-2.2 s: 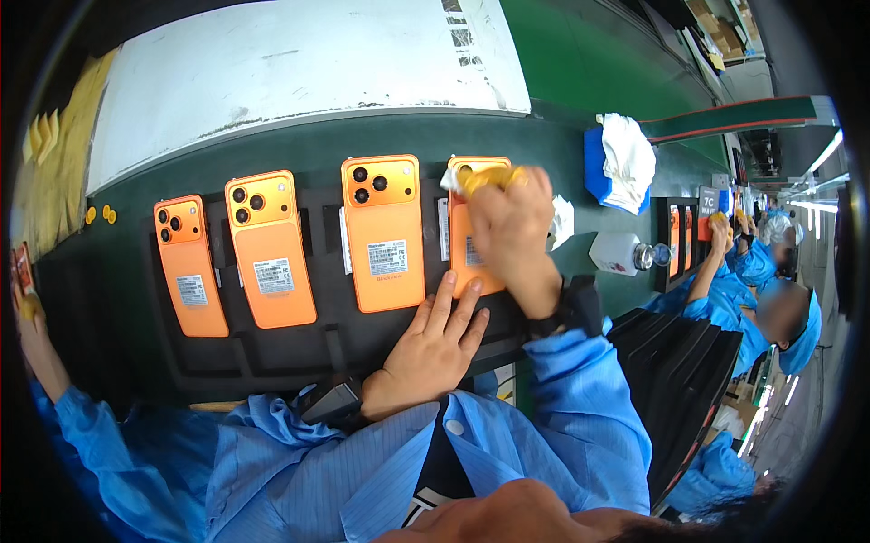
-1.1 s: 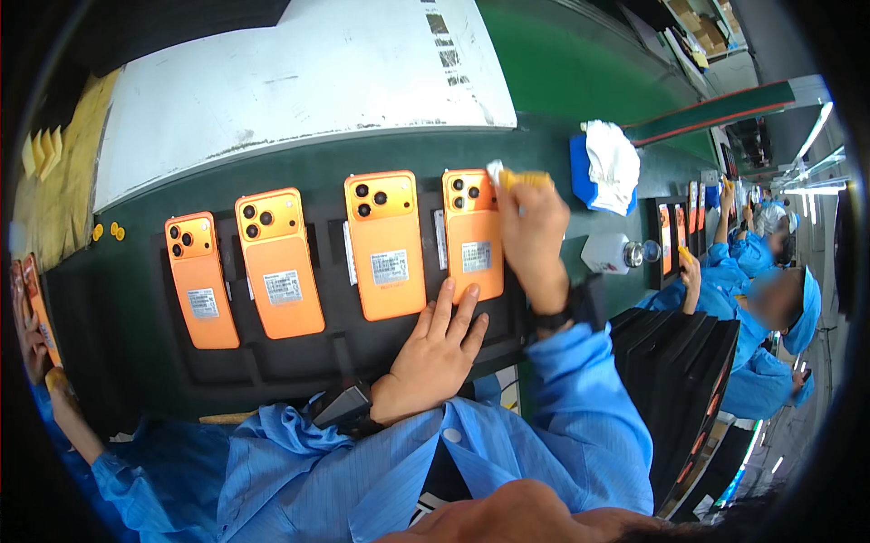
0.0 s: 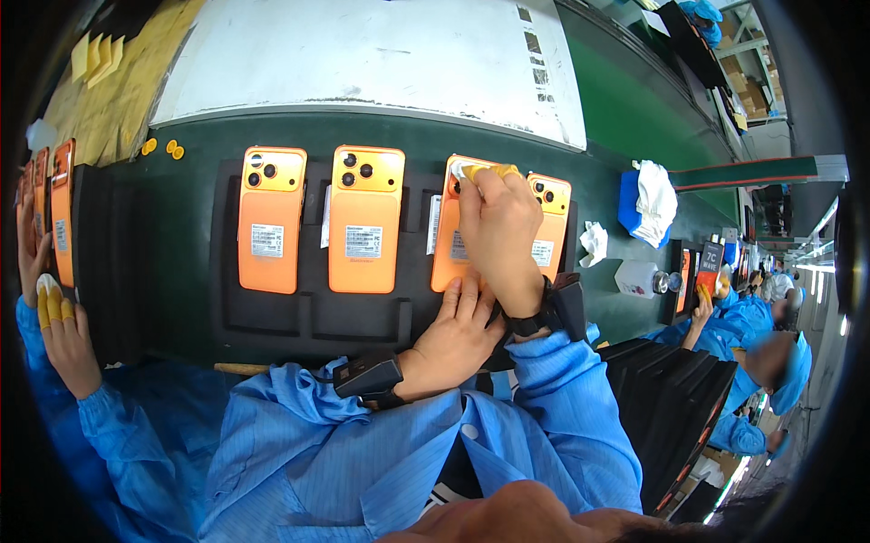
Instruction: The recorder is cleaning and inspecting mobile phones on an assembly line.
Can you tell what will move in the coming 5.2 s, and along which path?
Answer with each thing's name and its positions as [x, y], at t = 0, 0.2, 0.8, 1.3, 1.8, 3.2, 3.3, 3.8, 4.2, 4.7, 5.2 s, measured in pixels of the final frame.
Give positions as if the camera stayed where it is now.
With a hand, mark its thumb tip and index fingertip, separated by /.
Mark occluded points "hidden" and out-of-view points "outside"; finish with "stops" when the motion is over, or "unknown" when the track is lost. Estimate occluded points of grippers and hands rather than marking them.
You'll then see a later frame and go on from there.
crumpled white cleaning cloth: [459, 170] [447, 198] [435, 186] [457, 155] [456, 200] [482, 158] [483, 169] [496, 172] [496, 198] [458, 179] [475, 186]
right hand: [468, 184]/[473, 192] [470, 207]/[462, 201] [452, 194]/[451, 195] [469, 175]/[477, 185] [461, 216]/[466, 220] [475, 190]/[475, 192] [479, 201]/[479, 205] [500, 189]/[506, 192] [502, 209]/[505, 206] [469, 196]/[476, 195] [491, 197]/[488, 191]

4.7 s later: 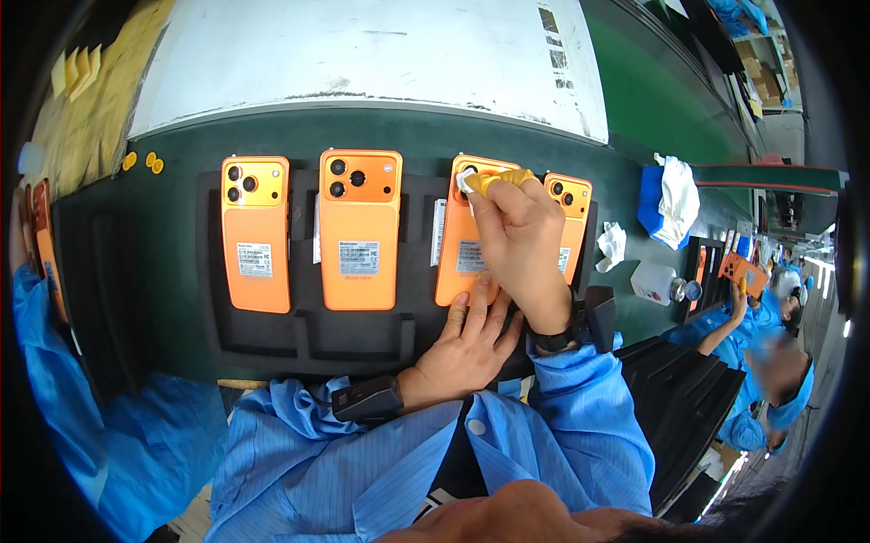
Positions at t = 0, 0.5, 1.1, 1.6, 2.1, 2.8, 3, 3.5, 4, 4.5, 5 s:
crumpled white cleaning cloth: [465, 179] [484, 188] [459, 186] [480, 193] [491, 155] [518, 141] [525, 201] [480, 268] [378, 165] [336, 199] [377, 174]
left hand: [504, 347]/[512, 312] [505, 346]/[515, 314] [506, 345]/[513, 315] [508, 346]/[514, 314] [499, 346]/[513, 314] [494, 348]/[515, 309] [492, 357]/[518, 313] [487, 358]/[479, 343] [421, 342]/[421, 292] [411, 335]/[413, 295] [412, 333]/[415, 299]
right hand: [478, 199]/[485, 198] [503, 201]/[500, 194] [495, 204]/[479, 190] [492, 214]/[494, 213] [498, 184]/[508, 191] [525, 162]/[532, 170] [537, 220]/[544, 227] [493, 282]/[500, 279] [397, 187]/[399, 187] [363, 207]/[356, 205] [401, 177]/[398, 173]

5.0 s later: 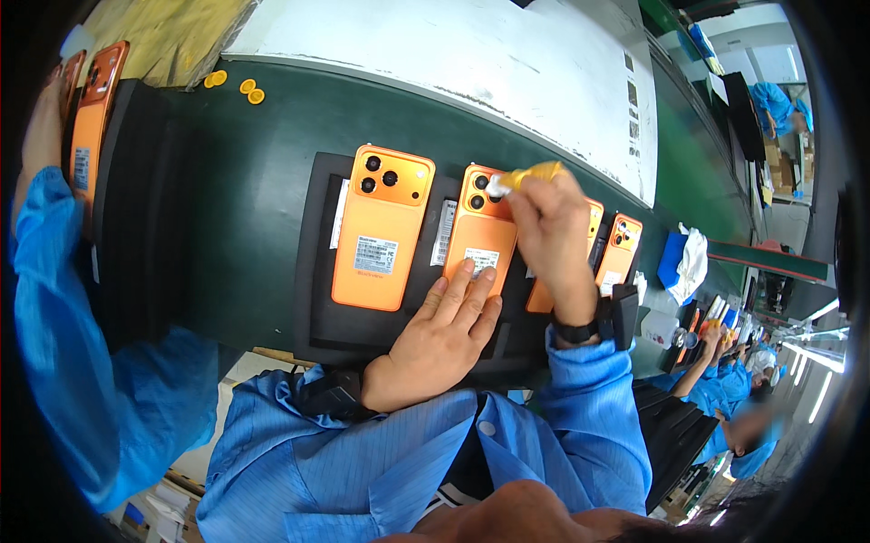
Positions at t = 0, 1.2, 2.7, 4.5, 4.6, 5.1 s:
crumpled white cleaning cloth: [496, 185] [499, 197] [396, 148] [401, 160] [386, 184] [400, 131]
left hand: [479, 331]/[490, 301] [478, 330]/[494, 301] [434, 329]/[430, 288] [434, 328]/[433, 292] [431, 325]/[430, 291] [415, 318]/[418, 284]
right hand: [516, 194]/[517, 189] [500, 210]/[504, 215] [414, 173]/[413, 170] [411, 183]/[414, 186] [394, 198]/[397, 204] [411, 158]/[409, 148]

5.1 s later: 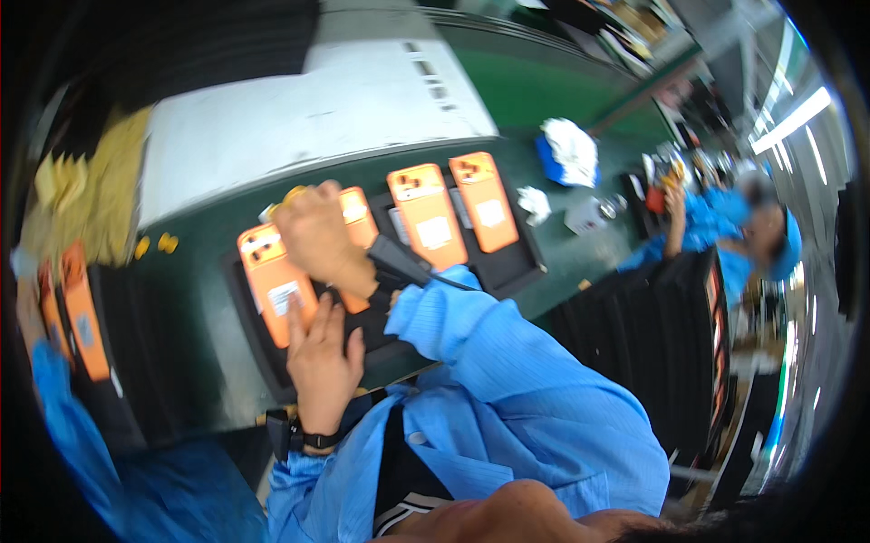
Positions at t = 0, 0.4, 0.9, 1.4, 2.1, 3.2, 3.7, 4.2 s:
crumpled white cleaning cloth: [268, 213] [305, 186] [565, 242] [558, 246] [561, 245] [580, 161] hidden hidden
left hand: [352, 335]/[338, 307] [348, 328]/[339, 305] [331, 329]/[319, 307] [326, 331]/[320, 309] unknown
right hand: [285, 226]/[280, 220] [323, 200]/[321, 194] [567, 249]/[568, 247] [567, 225]/[602, 229] [560, 253]/[569, 246] [576, 162]/[581, 151] [578, 155]/[579, 155] [584, 152]/[580, 150]

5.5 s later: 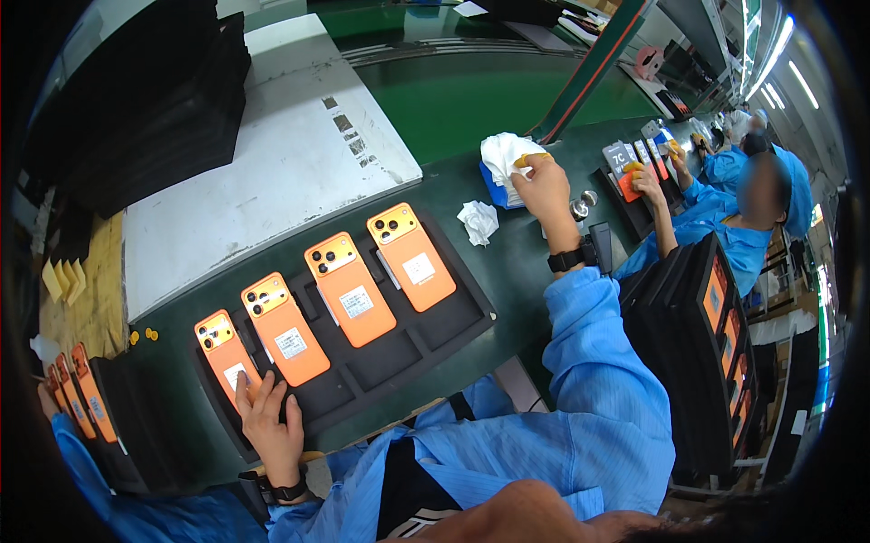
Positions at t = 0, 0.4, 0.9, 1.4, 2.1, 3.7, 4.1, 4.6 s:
crumpled white cleaning cloth: [522, 171] hidden hidden hidden hidden [383, 289] [381, 280] [418, 248]
flat white cleaning cloth: hidden hidden hidden [528, 174] [523, 174] [366, 300] [363, 294] [360, 293]
left hand: [287, 401]/[281, 387] [290, 401]/[284, 387] [290, 393]/[280, 378] [288, 402]/[282, 388] [286, 402]/[281, 389] [344, 300]/[333, 265] [329, 298]/[314, 253] [330, 302]/[320, 257]
right hand: [516, 174]/[521, 163] [520, 169]/[524, 162] [517, 167]/[520, 164] [527, 167]/[530, 168] [527, 163]/[528, 165] [389, 272]/[382, 264] [389, 259]/[383, 251] [447, 220]/[440, 207]

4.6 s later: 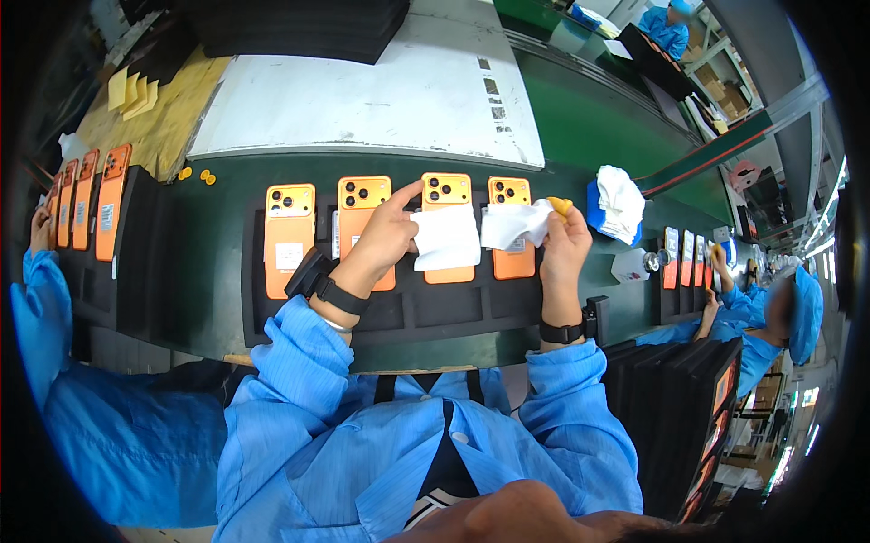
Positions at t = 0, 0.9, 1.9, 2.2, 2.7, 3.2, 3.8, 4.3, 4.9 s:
crumpled white cleaning cloth: [514, 224] [553, 271] [487, 304] [468, 294] [463, 298] [460, 305] [461, 292] [450, 240] [449, 238]
flat white cleaning cloth: [446, 236] [485, 194] [452, 233] [452, 233] [452, 233] [452, 233] [452, 233] hidden hidden
left hand: [415, 230]/[422, 187] [488, 232]/[463, 186] [482, 287]/[481, 260] [472, 286]/[476, 275] [473, 284]/[471, 281] [479, 290]/[473, 290] [445, 269]/[444, 270] [424, 220]/[418, 223] [418, 217]/[415, 218]
right hand: [551, 213]/[549, 199] [579, 261]/[578, 246] [493, 276]/[481, 249] [492, 270]/[486, 248] [480, 303]/[480, 275] [484, 282]/[483, 280] [485, 286]/[486, 270] [472, 216]/[481, 219] [470, 216]/[480, 214]

